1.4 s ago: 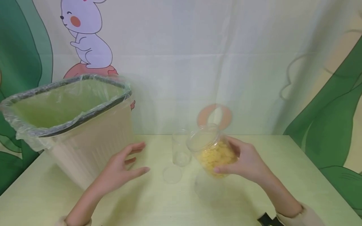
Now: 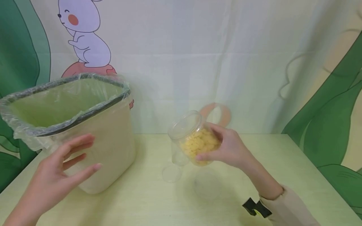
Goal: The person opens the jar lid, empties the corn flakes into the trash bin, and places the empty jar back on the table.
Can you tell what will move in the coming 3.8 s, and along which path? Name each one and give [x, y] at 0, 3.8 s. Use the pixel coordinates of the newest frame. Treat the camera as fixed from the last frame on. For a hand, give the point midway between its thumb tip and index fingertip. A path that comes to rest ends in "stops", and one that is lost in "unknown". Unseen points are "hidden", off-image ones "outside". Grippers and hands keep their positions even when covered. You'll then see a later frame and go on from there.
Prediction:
wide clear plastic jar: [194, 139] [158, 111]
right hand: [197, 138] [166, 113]

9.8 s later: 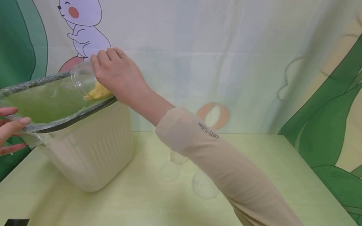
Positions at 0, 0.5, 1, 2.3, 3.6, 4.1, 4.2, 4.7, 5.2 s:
wide clear plastic jar: [96, 77] [96, 77] [95, 78] [96, 78] [95, 73] [99, 74] [99, 74] [99, 75] [110, 75]
right hand: [115, 69] [111, 67] [104, 65] [93, 70] [104, 63] [113, 65] [114, 64] [113, 66] [125, 67]

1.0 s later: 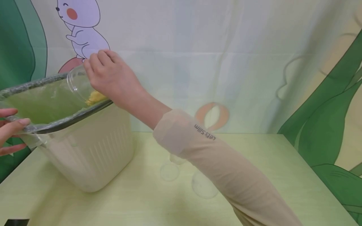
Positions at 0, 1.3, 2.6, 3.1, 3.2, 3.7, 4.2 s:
wide clear plastic jar: [93, 79] [94, 79] [93, 75] [97, 75] [97, 75] [97, 76] [107, 76]
right hand: [102, 67] [91, 72] [101, 64] [111, 66] [112, 65] [111, 67] [122, 68]

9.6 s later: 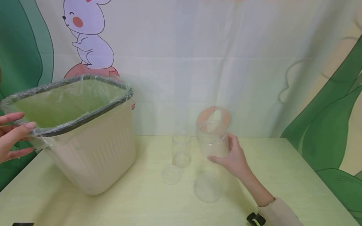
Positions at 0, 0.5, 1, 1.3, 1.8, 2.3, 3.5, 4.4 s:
wide clear plastic jar: [213, 141] [212, 145] [211, 148] [208, 150] [208, 150] [206, 151] [206, 152] [210, 154]
right hand: [214, 142] [213, 144] [211, 145] [209, 147] [209, 147] [209, 148] [208, 150] [211, 152]

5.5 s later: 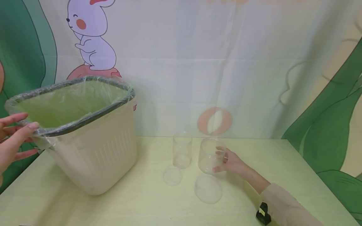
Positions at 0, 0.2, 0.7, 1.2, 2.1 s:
left hand: [44, 120] [44, 120] [39, 121] [36, 132] [62, 153]
right hand: [212, 154] [213, 154] [218, 155] [221, 156] [229, 160]

